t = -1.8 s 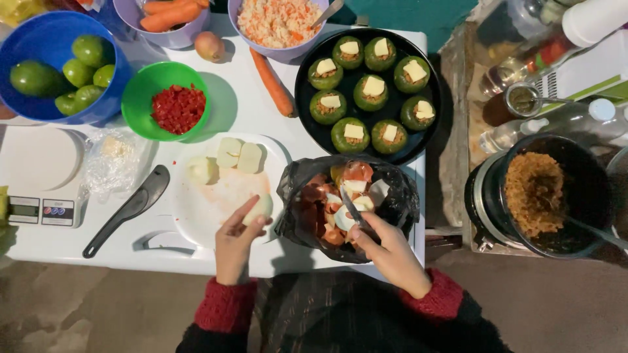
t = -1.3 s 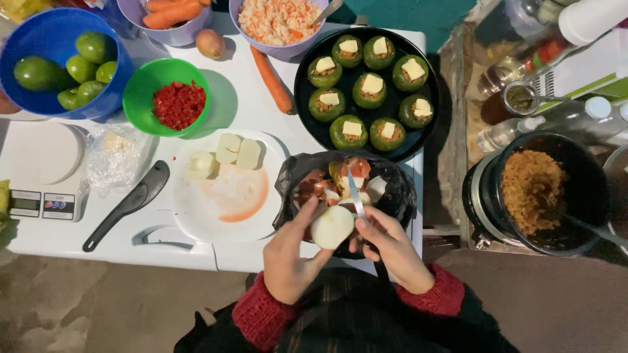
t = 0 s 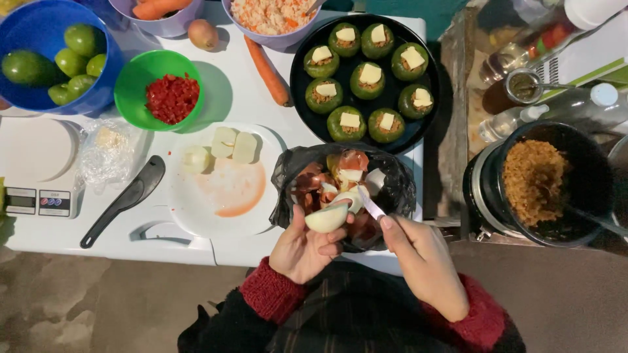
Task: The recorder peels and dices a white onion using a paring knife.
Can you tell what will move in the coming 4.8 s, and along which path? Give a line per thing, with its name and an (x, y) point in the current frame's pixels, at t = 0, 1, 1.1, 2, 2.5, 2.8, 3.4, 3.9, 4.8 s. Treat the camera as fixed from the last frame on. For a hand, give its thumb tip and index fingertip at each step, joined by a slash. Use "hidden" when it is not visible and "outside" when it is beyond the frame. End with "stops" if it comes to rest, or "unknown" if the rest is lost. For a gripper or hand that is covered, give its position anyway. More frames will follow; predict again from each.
paring knife with black handle: (376, 211) (357, 235) (356, 238) (344, 234) (348, 218) (352, 213) (373, 206) (364, 210) (366, 209)
peeled white onion half: (327, 217) (324, 212) (323, 215) (325, 211) (321, 210) (320, 211) (202, 185) (201, 184) (195, 182)
peeled white onion half: (245, 147) (245, 147) (245, 147) (245, 147) (245, 147) (245, 147) (245, 147) (245, 147) (264, 179)
left hand: (295, 202)/(347, 200) (319, 218)/(331, 194) (319, 215)/(331, 196) (313, 203)/(336, 196) (310, 201)/(329, 199) (310, 204)/(328, 201) (205, 183)/(187, 179) (218, 167)/(223, 127) (280, 201)/(252, 157)
right hand: (387, 219)/(392, 244) (368, 238)/(396, 260) (366, 240)/(379, 254) (355, 233)/(369, 262) (355, 222)/(359, 226) (358, 220)/(370, 230) (365, 218)/(379, 220) (358, 223)/(369, 217) (359, 223)/(371, 218)

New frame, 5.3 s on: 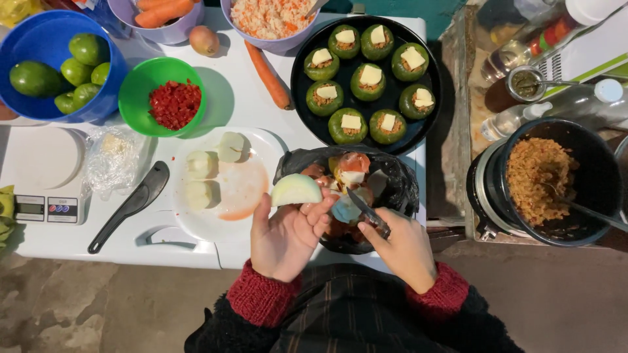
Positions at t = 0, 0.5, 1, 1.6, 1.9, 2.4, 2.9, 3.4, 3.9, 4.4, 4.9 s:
paring knife with black handle: (366, 210) (367, 212) (370, 211) (365, 212) (362, 203) (378, 194) (363, 198) (357, 228) (356, 231) (355, 233) (371, 208)
peeled white onion half: (296, 190) (225, 202) stops
peeled white onion half: (231, 147) (231, 147) (238, 148) (256, 178) (309, 190) (330, 194) (344, 225) (332, 217) (339, 223) (338, 214) (324, 221)
left hand: (264, 192)/(314, 181) (241, 209)/(212, 179) (246, 153)/(226, 143) (276, 188)/(252, 167) (316, 200)/(304, 177) (320, 194)/(333, 189) (361, 245)/(350, 197) (336, 222)/(330, 193) (333, 225)/(340, 200) (334, 215)/(339, 195) (329, 250)/(325, 195)
right hand: (362, 224)/(372, 217) (361, 226)/(369, 220) (365, 225)/(374, 218) (359, 224)/(368, 218) (369, 213)/(362, 222) (379, 206)/(364, 192) (356, 217)/(353, 186) (370, 232)/(373, 233) (365, 232)/(370, 240) (367, 235)/(366, 256) (359, 224)/(353, 224)

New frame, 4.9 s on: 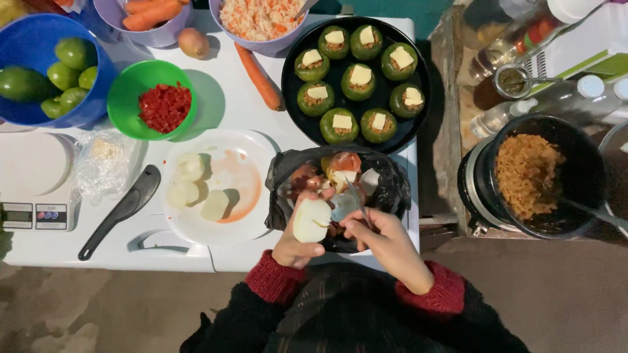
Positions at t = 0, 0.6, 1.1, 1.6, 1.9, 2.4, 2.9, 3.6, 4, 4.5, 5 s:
paring knife with black handle: (362, 208) (355, 215) (349, 204) (348, 205) (362, 204) (366, 203) (361, 208) (286, 235) (258, 191) (275, 171) (233, 196)
peeled white onion half: (312, 221) (317, 222) (322, 227) (322, 226) (304, 224) (299, 221) (302, 227) (229, 232) (196, 234) (193, 226) (184, 217)
white square plate: (221, 186) (221, 186) (221, 186) (221, 186) (221, 186) (221, 186) (221, 186) (221, 186) (221, 186) (235, 184) (216, 205)
left hand: (321, 251)/(317, 196) (330, 254)/(322, 201) (341, 253)/(330, 210) (340, 245)/(328, 206) (329, 245)/(310, 207) (321, 244)/(299, 203) (327, 246)/(299, 200) (224, 235)/(226, 211) (191, 228)/(190, 216) (196, 237)/(192, 211) (185, 232)/(164, 196)
right hand: (351, 224)/(345, 225) (338, 225)/(344, 234) (343, 224)/(350, 233) (342, 221)/(344, 226) (360, 213)/(360, 216) (350, 218)/(354, 207) (348, 230)/(357, 214) (274, 269)/(275, 235) (245, 205)/(270, 168) (253, 183)/(290, 164) (215, 198)/(221, 202)

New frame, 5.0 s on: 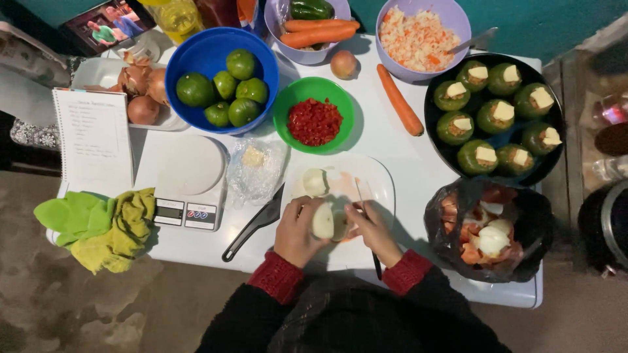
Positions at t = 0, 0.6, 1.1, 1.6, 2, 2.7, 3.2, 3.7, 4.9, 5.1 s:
paring knife with black handle: (363, 206) (366, 204) (361, 194) (362, 202) (344, 203) (365, 199) (354, 208) (353, 205) (351, 207) (344, 202)
peeled white onion half: (341, 226) (318, 216) (322, 217) hidden hidden hidden hidden (293, 219) stops
peeled white onion half: (323, 221) (343, 207) (339, 204) (337, 205) (321, 213) (322, 204) (328, 197) stops
white square plate: (339, 211) (324, 203) stops
left hand: (328, 237)/(320, 200) (325, 242)/(313, 211) (315, 235)/(318, 216) (305, 226)/(307, 209) (317, 229)/(319, 204) (318, 222)/(329, 202) (322, 210)/(324, 189) (335, 204)/(331, 187) (328, 205)/(328, 192) (327, 205)/(329, 193)
right hand: (348, 206)/(346, 210) (348, 204)/(342, 197) (351, 206)/(354, 191) (363, 215)/(362, 203) (346, 218)/(341, 200) (365, 213)/(368, 195) (363, 225)/(366, 219) (360, 222)/(368, 226) (358, 226)/(369, 228) (349, 216)/(358, 218)

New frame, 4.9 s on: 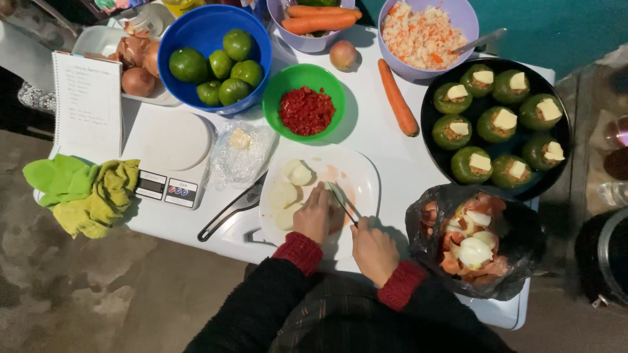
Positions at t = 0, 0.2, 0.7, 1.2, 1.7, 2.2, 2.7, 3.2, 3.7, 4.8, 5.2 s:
paring knife with black handle: (346, 209) (340, 204) (357, 228) (359, 235) (368, 233) (352, 217) (345, 213) (356, 229) (345, 215) (342, 213) (339, 208)
left hand: (324, 206)/(324, 193) (323, 206)/(325, 194) (325, 204)/(325, 193) (330, 211)/(320, 184) (333, 212)/(328, 194) (332, 212)/(332, 192) (325, 211)/(327, 194) (334, 214)/(342, 185) (322, 208)/(324, 195) (321, 206)/(318, 188) (320, 207)/(320, 189)
right hand: (352, 229)/(363, 232) (343, 218)/(353, 220) (363, 247)/(375, 249) (369, 258)/(378, 255) (374, 252)/(383, 257) (358, 238)/(368, 238) (347, 229)/(358, 232) (361, 247)/(370, 251) (350, 232)/(363, 231) (347, 230)/(359, 231) (342, 219)/(354, 218)

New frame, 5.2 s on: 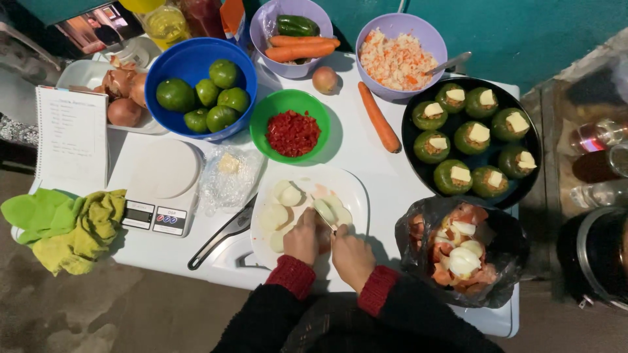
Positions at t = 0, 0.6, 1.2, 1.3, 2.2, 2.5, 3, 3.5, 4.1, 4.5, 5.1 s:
paring knife with black handle: (329, 226) (330, 228) (351, 244) (341, 233) (328, 228) (327, 228) (321, 222) (325, 231) (329, 230) (330, 232) (334, 233)
left hand: (310, 226)/(309, 208) (315, 229)/(323, 210) (323, 230)/(306, 207) (329, 230)/(305, 208) (326, 230)/(307, 210) (324, 230)/(307, 212) (324, 228)/(308, 217) (317, 230)/(317, 214) (314, 220)/(315, 221) (315, 224)/(320, 222) (313, 225)/(319, 223)
right hand: (333, 237)/(344, 235) (335, 240)/(343, 238) (360, 264)/(370, 267) (347, 251)/(359, 251) (334, 242)/(347, 239) (332, 243)/(346, 241) (329, 239)/(343, 235) (328, 239)/(340, 236) (332, 242)/(343, 242) (331, 242)/(342, 242) (339, 247)/(350, 246)

